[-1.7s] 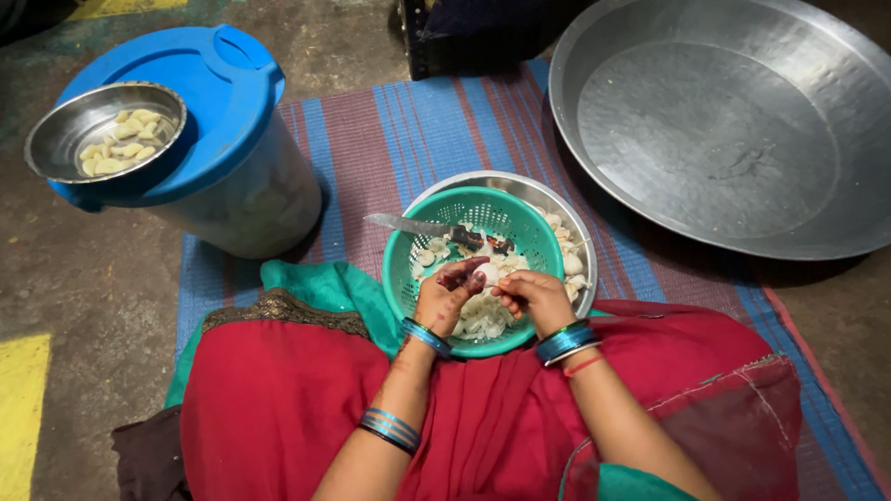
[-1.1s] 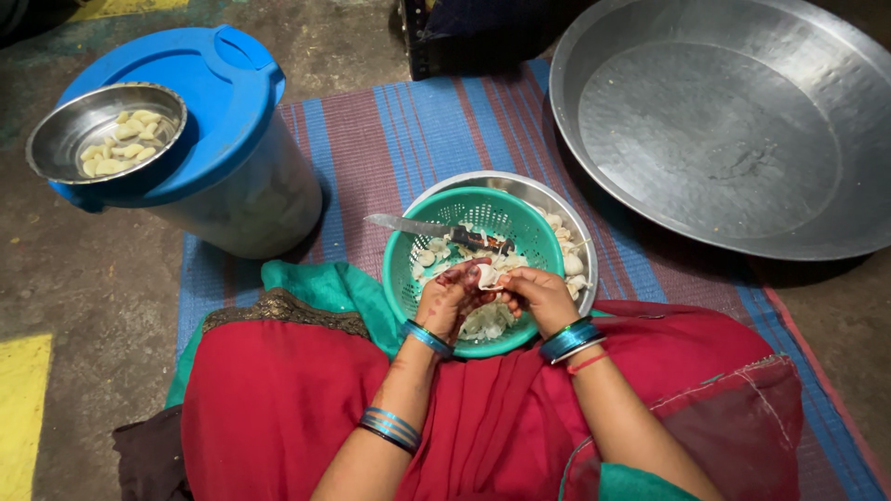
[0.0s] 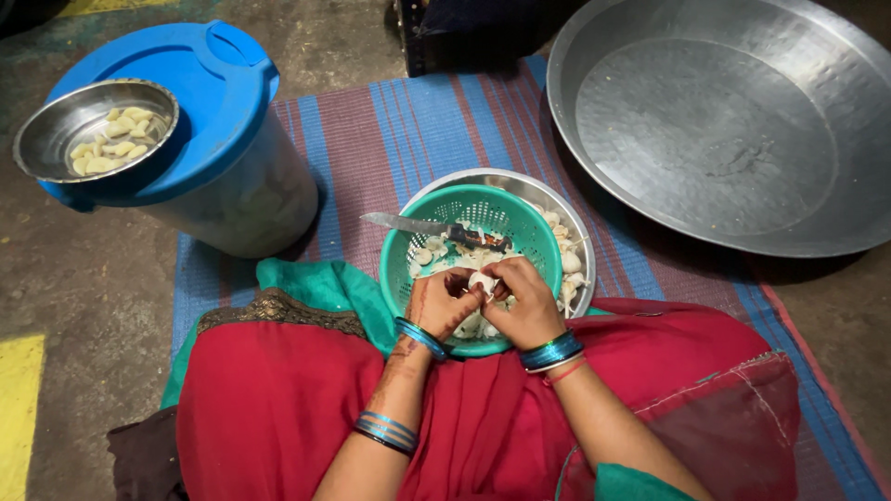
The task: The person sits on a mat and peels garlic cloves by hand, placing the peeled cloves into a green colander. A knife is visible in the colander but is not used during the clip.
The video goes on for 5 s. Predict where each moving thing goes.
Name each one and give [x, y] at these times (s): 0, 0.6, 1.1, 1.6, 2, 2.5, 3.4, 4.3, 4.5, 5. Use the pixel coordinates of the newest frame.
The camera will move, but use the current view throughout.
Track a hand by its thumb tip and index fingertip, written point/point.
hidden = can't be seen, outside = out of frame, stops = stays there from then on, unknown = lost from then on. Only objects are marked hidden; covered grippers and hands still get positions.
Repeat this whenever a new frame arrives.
garlic clove: hidden hidden hidden hidden hidden hidden hidden [570, 268] [573, 268] [542, 270]
left hand: [480, 290]/[478, 277] [477, 280]/[478, 271] [470, 278]/[468, 275] [477, 287]/[478, 246] [490, 294]/[486, 281] [475, 275]/[479, 286] [483, 299]/[484, 283] [413, 267]/[417, 265] [424, 261]/[423, 260] [429, 264]/[431, 260]
right hand: [486, 297]/[485, 271] [488, 294]/[491, 268] [477, 300]/[484, 272] [495, 282]/[492, 267] [507, 277]/[498, 276] [508, 281]/[497, 273] [504, 284]/[493, 274] [568, 278]/[570, 268] [570, 271]/[574, 258] [511, 280]/[508, 270]

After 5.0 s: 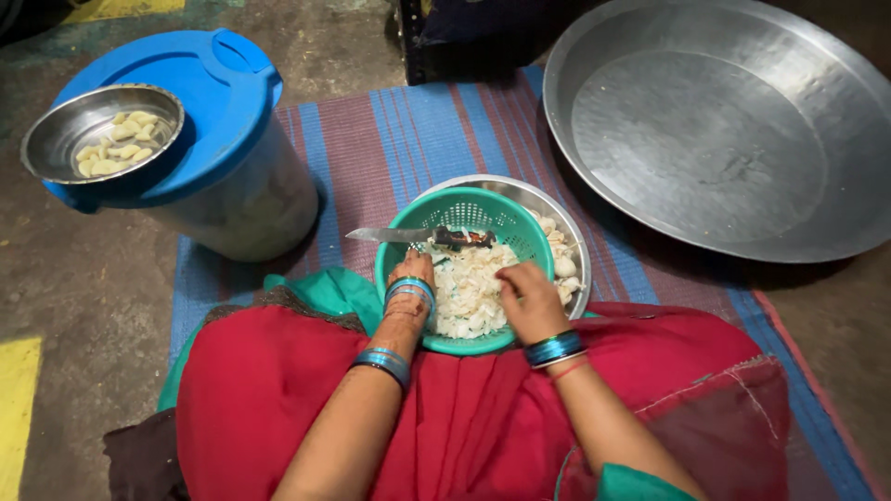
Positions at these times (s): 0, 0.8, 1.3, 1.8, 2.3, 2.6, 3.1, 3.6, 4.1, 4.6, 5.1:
garlic clove: [537, 274] [483, 277] [483, 289] [489, 290] [479, 284] [482, 281] [478, 276] [478, 281] [490, 283] [465, 282] hidden
left hand: [426, 269]/[428, 265] [484, 290]/[475, 269] [489, 298]/[483, 276] [489, 305]/[493, 276] [481, 295]/[475, 274] [494, 291]/[481, 272] [469, 276]/[478, 264] [475, 278]/[476, 267] [484, 290]/[491, 276] [471, 275]/[474, 261] [455, 267]/[455, 262]
right hand: [506, 283]/[503, 274] [495, 281]/[493, 276] [497, 280]/[493, 281] [499, 285]/[501, 288] [484, 289]/[487, 277] [500, 275]/[496, 273] [515, 272]/[513, 263] [490, 288]/[492, 283] [497, 292]/[506, 294] [490, 292]/[494, 291] [492, 289]/[496, 288]

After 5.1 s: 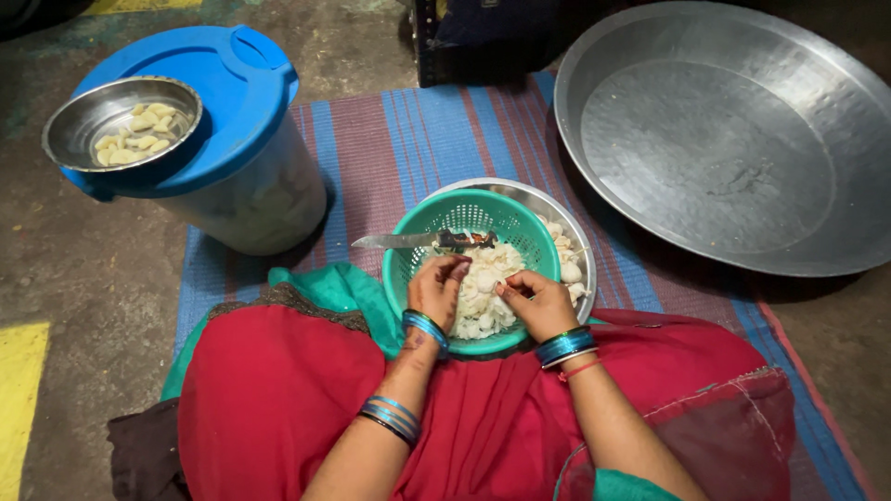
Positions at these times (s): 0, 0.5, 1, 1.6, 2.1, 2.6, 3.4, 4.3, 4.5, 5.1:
garlic clove: hidden [547, 249] [540, 243] [488, 274] [493, 287] [496, 282] [492, 273] [482, 271] [480, 271] [478, 287]
left hand: [465, 266]/[465, 261] [385, 232]/[388, 229] [443, 268]/[431, 236] [484, 277]/[485, 262] [492, 294]/[493, 278] [493, 289]/[494, 269] [484, 279]/[493, 264] [468, 270]/[484, 261] [465, 271]/[479, 262] [474, 275]/[473, 279]
right hand: [501, 290]/[505, 289] [552, 259]/[563, 258] [558, 253]/[556, 248] [506, 289]/[505, 283] [499, 301]/[504, 300] [508, 290]/[503, 299] [506, 284]/[500, 291] [511, 276]/[516, 284] [502, 282]/[512, 260] [479, 297]/[490, 279]

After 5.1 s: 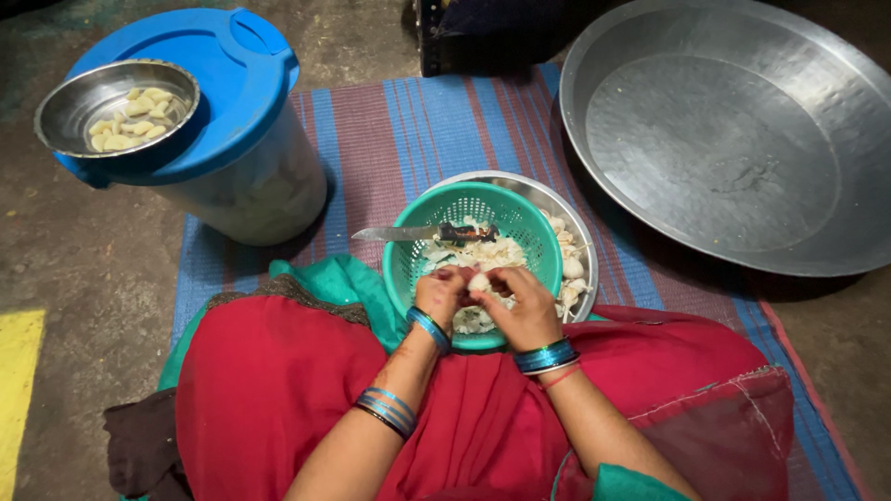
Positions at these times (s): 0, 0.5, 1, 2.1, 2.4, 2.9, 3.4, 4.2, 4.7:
garlic clove: hidden hidden hidden hidden hidden hidden hidden [568, 238] [573, 256]
left hand: [475, 272]/[473, 275] [459, 261]/[466, 270] [479, 268]/[477, 277] [483, 273]/[485, 278] [484, 291]/[480, 286] [479, 286]/[478, 288] [476, 293]/[484, 253] [435, 264]/[437, 248] [460, 277]/[460, 266]
right hand: [480, 294]/[492, 276] [475, 293]/[481, 274] [480, 298]/[491, 279] [482, 297]/[500, 280] [490, 299]/[498, 283] [485, 299]/[498, 281] [494, 288]/[497, 274] [565, 253]/[571, 233] [565, 266]/[575, 250]

